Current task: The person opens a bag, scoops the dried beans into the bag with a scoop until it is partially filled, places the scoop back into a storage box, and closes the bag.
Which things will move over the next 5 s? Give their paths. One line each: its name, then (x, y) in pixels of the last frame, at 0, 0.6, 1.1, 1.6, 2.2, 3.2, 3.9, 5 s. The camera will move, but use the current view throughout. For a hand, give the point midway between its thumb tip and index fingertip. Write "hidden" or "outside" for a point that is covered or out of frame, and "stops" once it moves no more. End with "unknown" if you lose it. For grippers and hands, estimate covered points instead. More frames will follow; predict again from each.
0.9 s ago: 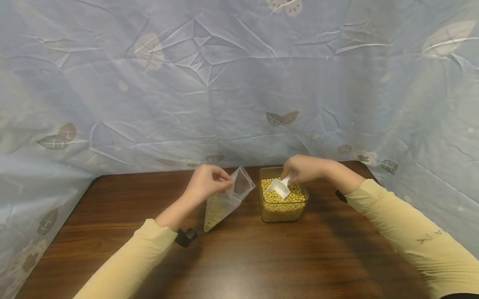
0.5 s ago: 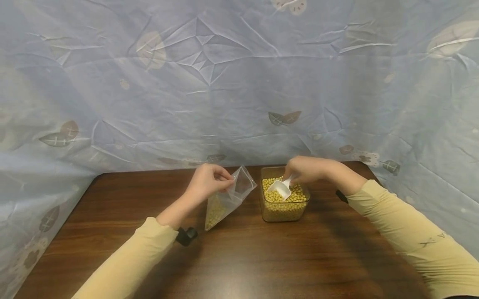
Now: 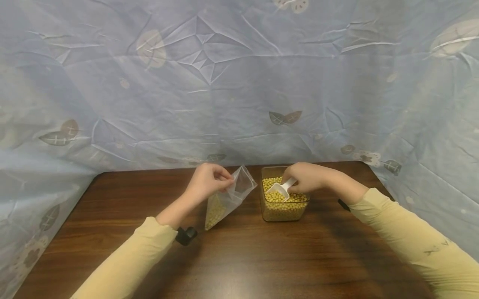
white plastic scoop: (281, 189) (282, 190) (281, 189) (283, 186) (288, 180) (272, 168) (257, 173) (264, 167)
right hand: (285, 188) (286, 190) (287, 187) (291, 185) (298, 179) (284, 167) (269, 171) (277, 165)

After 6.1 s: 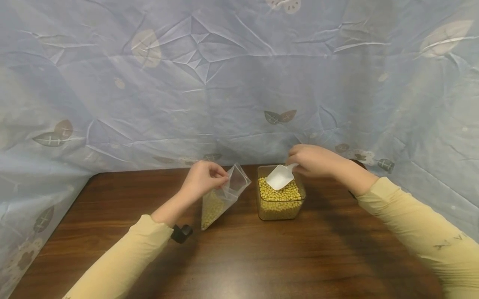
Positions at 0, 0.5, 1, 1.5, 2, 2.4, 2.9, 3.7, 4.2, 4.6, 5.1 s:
white plastic scoop: (281, 176) (278, 182) (277, 185) (277, 187) (276, 189) (277, 187) (279, 183) (283, 175) (257, 172) (252, 173) (252, 174)
right hand: (290, 169) (285, 176) (282, 181) (284, 188) (282, 190) (284, 186) (289, 182) (293, 175) (269, 172) (265, 172) (263, 171)

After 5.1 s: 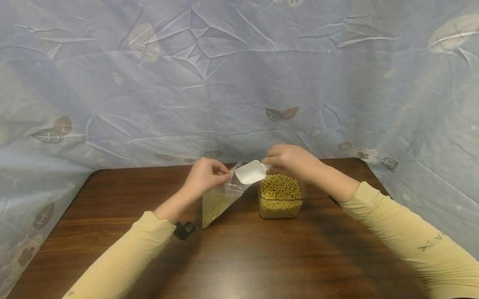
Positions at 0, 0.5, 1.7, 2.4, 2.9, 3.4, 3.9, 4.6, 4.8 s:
white plastic scoop: (253, 172) (257, 170) (281, 169) (278, 180) (276, 187) (275, 189) (276, 188) (279, 186) (280, 185)
right hand: (264, 169) (270, 169) (292, 163) (286, 175) (281, 183) (281, 190) (281, 187) (285, 184) (286, 183)

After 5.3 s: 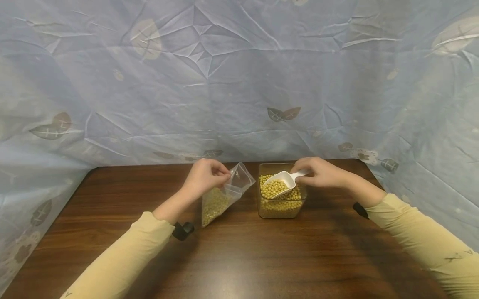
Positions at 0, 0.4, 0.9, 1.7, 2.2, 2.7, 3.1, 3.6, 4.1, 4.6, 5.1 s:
white plastic scoop: (281, 183) (286, 177) (290, 166) (256, 166) (253, 168) (258, 165) (269, 162) (281, 170) (279, 178) (276, 184) (276, 189)
right hand: (291, 180) (296, 175) (300, 165) (268, 162) (266, 162) (271, 163) (281, 158) (292, 164) (286, 171) (282, 180) (283, 187)

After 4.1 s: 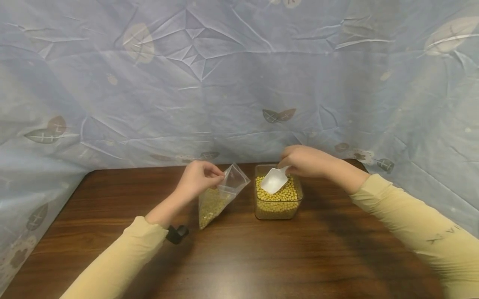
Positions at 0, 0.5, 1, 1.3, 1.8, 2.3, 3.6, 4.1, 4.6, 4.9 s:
white plastic scoop: (275, 179) (272, 185) (272, 190) (271, 190) (273, 189) (276, 187) (283, 176) (273, 169) (252, 172) (248, 174)
right hand: (282, 172) (278, 181) (279, 188) (278, 190) (278, 188) (282, 184) (294, 174) (284, 167) (264, 169) (261, 169)

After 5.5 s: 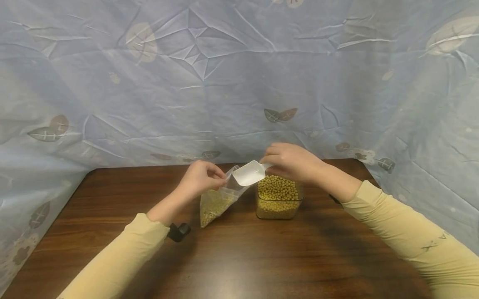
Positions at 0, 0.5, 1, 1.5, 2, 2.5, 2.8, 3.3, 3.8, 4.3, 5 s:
white plastic scoop: (251, 173) (262, 165) (279, 166) (280, 180) (275, 187) (274, 190) (274, 190) (275, 190) (276, 187) (278, 184) (283, 180)
right hand: (262, 170) (275, 163) (290, 161) (286, 173) (279, 183) (279, 190) (278, 189) (281, 187) (282, 184) (286, 180) (291, 176)

